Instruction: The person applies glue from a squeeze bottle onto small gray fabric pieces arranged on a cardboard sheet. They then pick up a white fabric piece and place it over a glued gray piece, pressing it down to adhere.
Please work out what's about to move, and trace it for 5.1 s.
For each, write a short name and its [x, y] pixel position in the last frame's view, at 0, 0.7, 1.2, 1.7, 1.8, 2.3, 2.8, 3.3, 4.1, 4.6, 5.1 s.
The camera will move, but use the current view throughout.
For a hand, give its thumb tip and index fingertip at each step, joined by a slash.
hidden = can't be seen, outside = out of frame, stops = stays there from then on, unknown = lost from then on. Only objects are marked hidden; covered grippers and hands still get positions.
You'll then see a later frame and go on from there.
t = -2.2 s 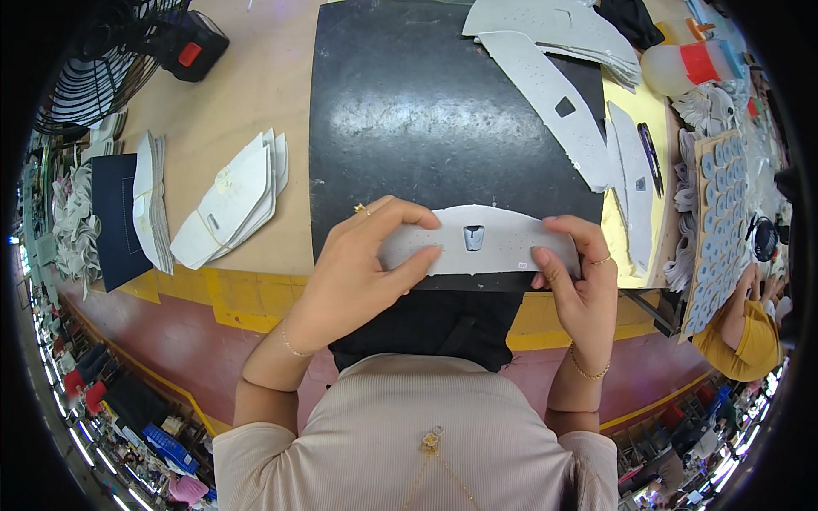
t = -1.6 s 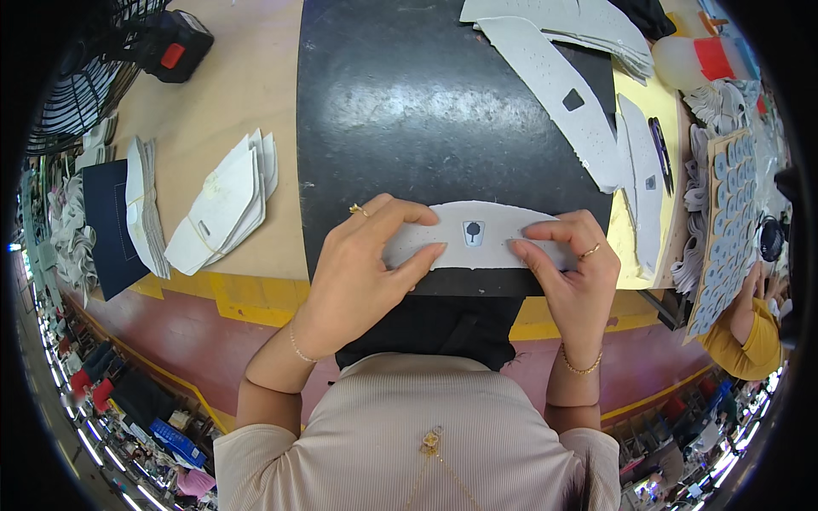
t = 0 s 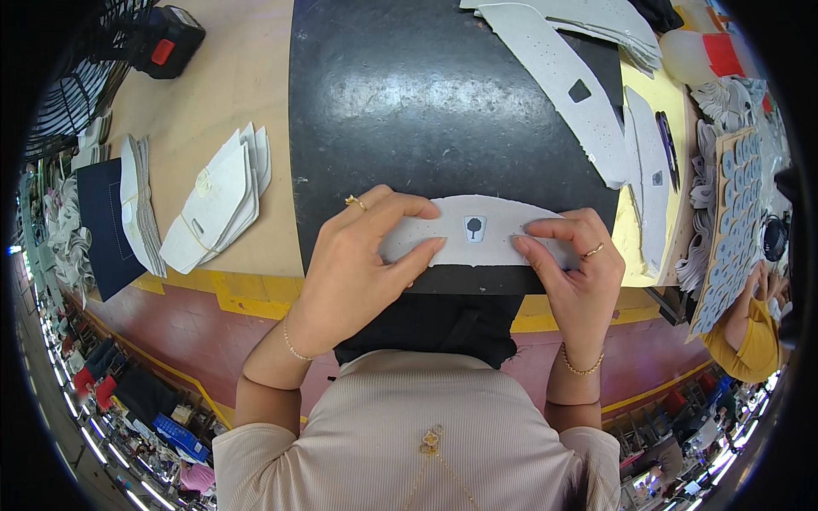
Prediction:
curved white fabric piece with cutout: [474, 230] [474, 230] [474, 230] [474, 230] [474, 230] [473, 230] [472, 227] [472, 226] [471, 224] [465, 224] [623, 202]
small gray tree-logo patch: [474, 229] [474, 229] [474, 229] [474, 229] [474, 229] [474, 229] [474, 229] [474, 229] [474, 229] [470, 226] [628, 206]
left hand: [432, 242]/[426, 212] [431, 239]/[425, 212] [432, 241]/[423, 214] [433, 241]/[424, 213] [432, 241]/[423, 214] [432, 241]/[423, 214] [431, 238]/[423, 212] [417, 250]/[430, 218] [423, 277]/[451, 239] [423, 213]/[463, 194] [522, 55]/[572, 47]

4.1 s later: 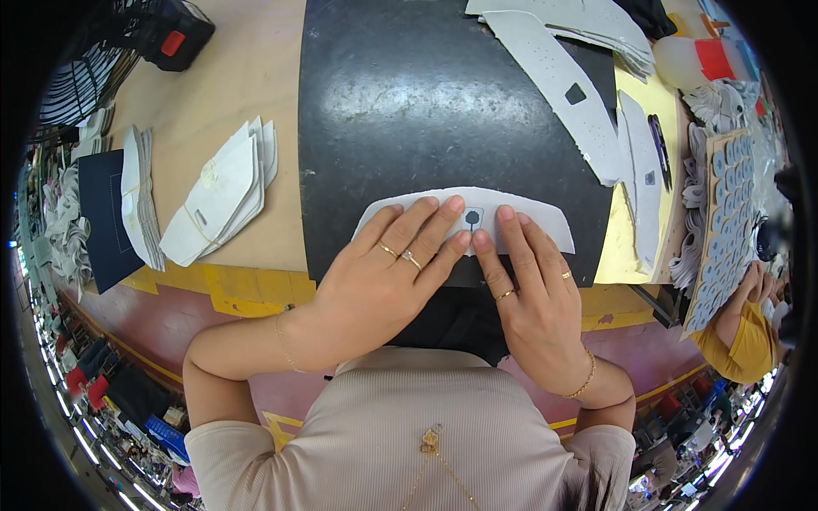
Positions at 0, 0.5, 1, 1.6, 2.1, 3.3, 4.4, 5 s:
curved white fabric piece with cutout: [472, 220] [467, 219] [618, 201] [644, 189] stops
small gray tree-logo patch: [473, 221] [472, 220] [623, 204] [647, 190] stops
curved white fabric piece with cutout: [570, 95] [570, 95] [570, 102] [525, 107] [374, 152] [450, 294] [460, 224] [459, 224]
small gray tree-logo patch: hidden hidden hidden hidden [737, 213] [453, 214] stops
left hand: [425, 271]/[453, 233] [428, 205]/[467, 187] [522, 59]/[569, 53] [494, 99]/[501, 85] [343, 159]/[349, 138] [423, 298]/[429, 287] [431, 235]/[426, 211] [428, 234]/[426, 209]
right hand: [506, 281]/[492, 231] [491, 232]/[499, 193] [644, 222]/[648, 215] [711, 200]/[722, 195] [744, 221]/[738, 218] [492, 287]/[492, 260] [488, 234]/[508, 212] [490, 232]/[508, 211]

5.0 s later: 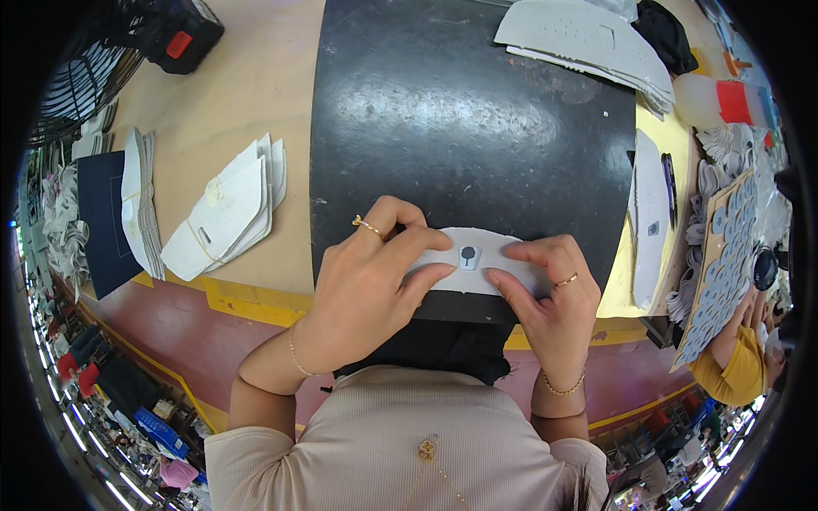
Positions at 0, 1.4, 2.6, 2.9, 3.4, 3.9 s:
curved white fabric piece with cutout: [469, 259] [468, 261] [468, 253] [468, 253] [466, 254] [576, 227]
small gray tree-logo patch: [468, 257] [468, 257] [468, 257] [468, 257] [466, 265] [594, 235]
left hand: [438, 270]/[438, 246] [440, 271]/[437, 247] [432, 306]/[446, 283] [436, 309]/[447, 281] [406, 257]/[427, 240] [360, 211]/[370, 179]
right hand: [499, 270]/[519, 251] [501, 272]/[517, 252] [492, 313]/[487, 268] [499, 304]/[489, 264] [524, 261]/[535, 215] [616, 264]/[624, 263]

